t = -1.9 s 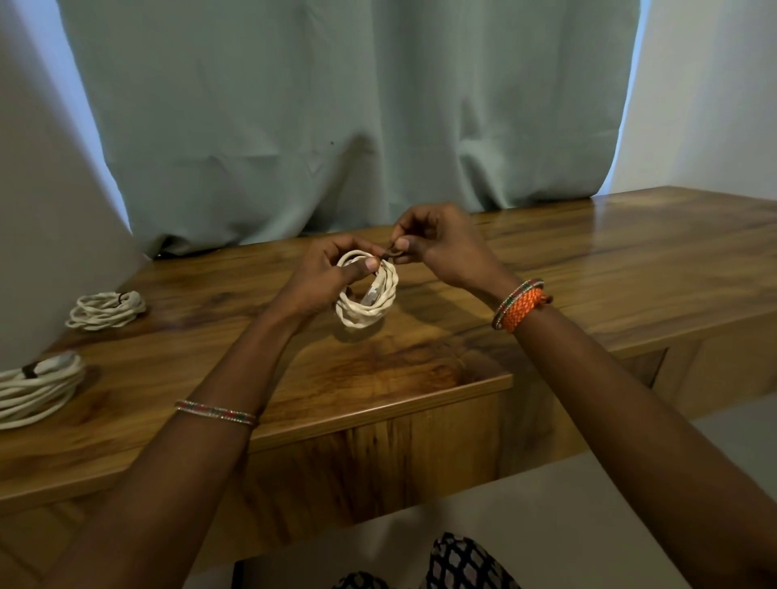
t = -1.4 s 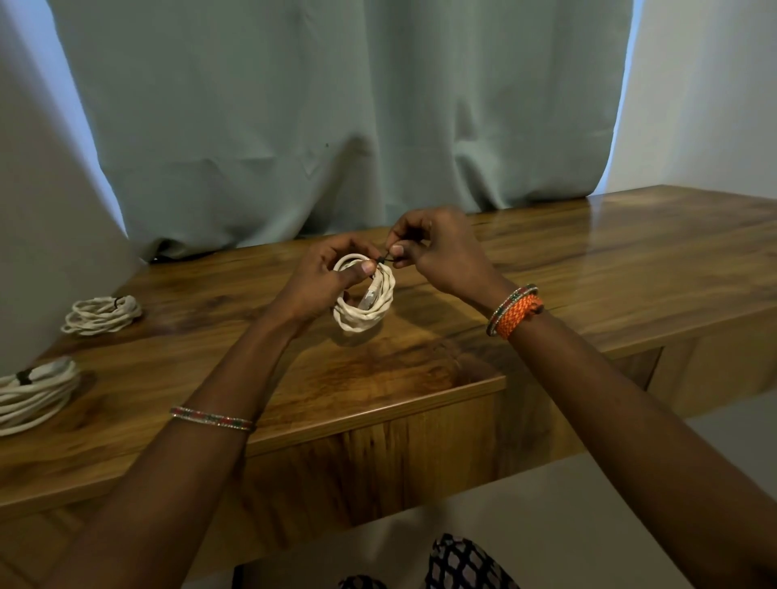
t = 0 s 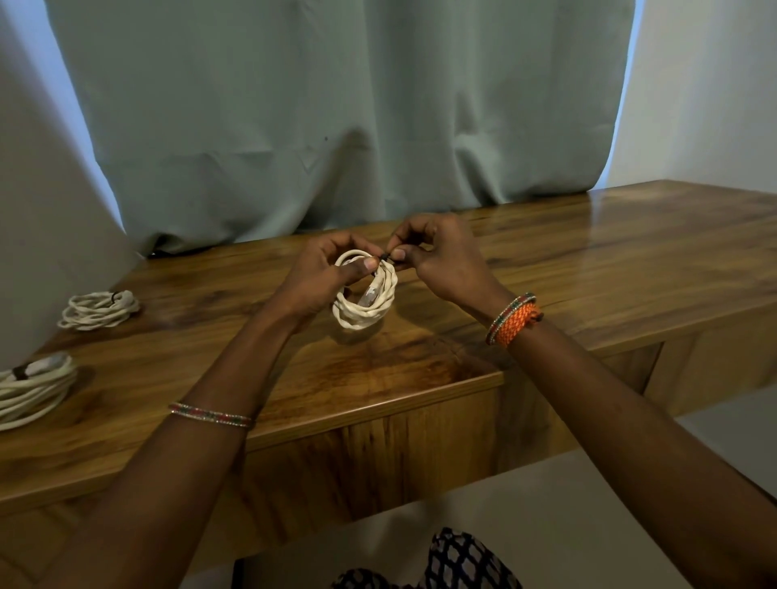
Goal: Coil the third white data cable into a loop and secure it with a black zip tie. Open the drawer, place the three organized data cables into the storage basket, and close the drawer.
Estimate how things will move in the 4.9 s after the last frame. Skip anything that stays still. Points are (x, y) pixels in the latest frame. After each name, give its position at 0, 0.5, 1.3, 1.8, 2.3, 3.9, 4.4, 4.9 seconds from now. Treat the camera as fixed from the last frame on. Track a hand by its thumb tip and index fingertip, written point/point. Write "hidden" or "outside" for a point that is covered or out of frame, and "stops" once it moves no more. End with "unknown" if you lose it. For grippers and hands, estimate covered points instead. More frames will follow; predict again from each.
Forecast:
white coiled cable: (364, 293) (360, 296) (358, 294) (303, 282) (147, 317) hidden hidden hidden
left hand: (375, 263)/(381, 255) (372, 266)/(377, 259) (368, 265)/(374, 257) (302, 236)/(310, 235) (44, 267)/(76, 250) (667, 355)/(668, 316) (669, 381)/(721, 337) outside
right hand: (395, 250)/(389, 250) (390, 257)/(382, 255) (386, 248)/(383, 245) (312, 258)/(313, 272) (166, 298)/(157, 302) (711, 355)/(698, 411) outside outside

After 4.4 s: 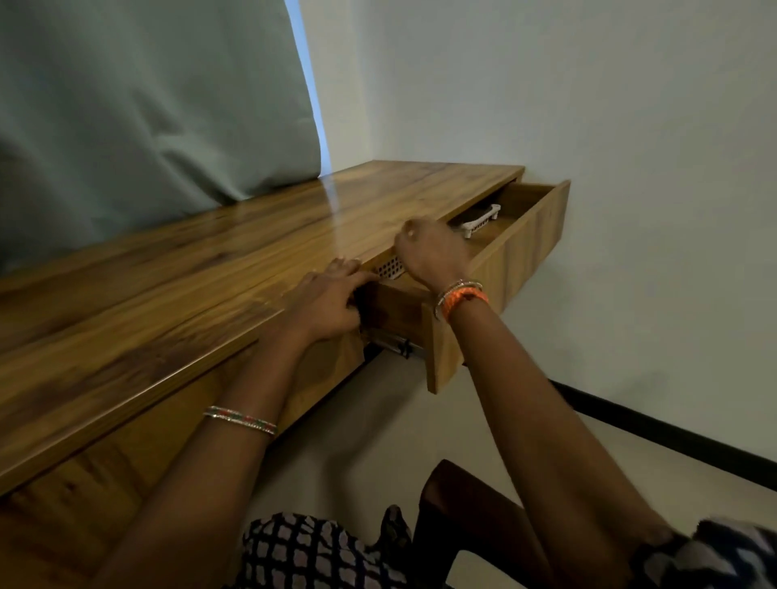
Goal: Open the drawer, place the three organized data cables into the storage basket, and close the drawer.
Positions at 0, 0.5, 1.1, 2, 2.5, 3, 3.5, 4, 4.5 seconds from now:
white coiled cable: hidden hidden hidden hidden outside outside (128, 184) (491, 198) (540, 244)
large white coiled cable: outside outside outside outside outside outside (76, 242) (488, 241) (514, 305)
wooden drawer: (474, 261) (526, 281) (570, 304) stops
beige plastic basket: (388, 267) (388, 267) (474, 272) (534, 297) stops
left hand: (356, 308)/(378, 266) (421, 300)/(427, 285) (447, 283)/(437, 273) (387, 238)/(396, 219) outside outside (80, 267)/(67, 246) (494, 260)/(491, 244) (515, 309)/(516, 297)
right hand: (412, 225)/(416, 232) (479, 306)/(488, 315) (502, 282)/(518, 269) (445, 231)/(448, 237) outside outside (163, 205)/(146, 190) (509, 208)/(506, 200) (550, 252)/(538, 238)

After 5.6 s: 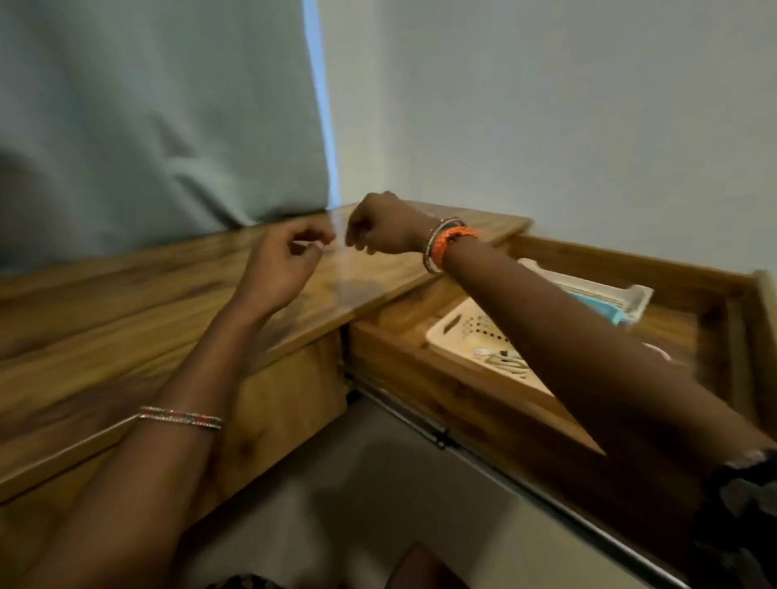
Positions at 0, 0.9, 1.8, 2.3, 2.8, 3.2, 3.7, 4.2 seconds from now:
small white coiled cable: hidden outside (229, 173) (387, 216) (507, 248) (502, 226) (502, 226) hidden
wooden drawer: (559, 364) (559, 364) (559, 364) (559, 364) (559, 364) (556, 383) (541, 384) (502, 352)
left hand: (319, 244)/(338, 235) outside (228, 209)/(224, 197) (434, 243)/(441, 224) (447, 251)/(460, 235) (454, 245)/(457, 239) (459, 240)/(463, 238) (431, 240)/(445, 238)
right hand: (370, 238)/(352, 245) outside (245, 179)/(240, 178) unknown

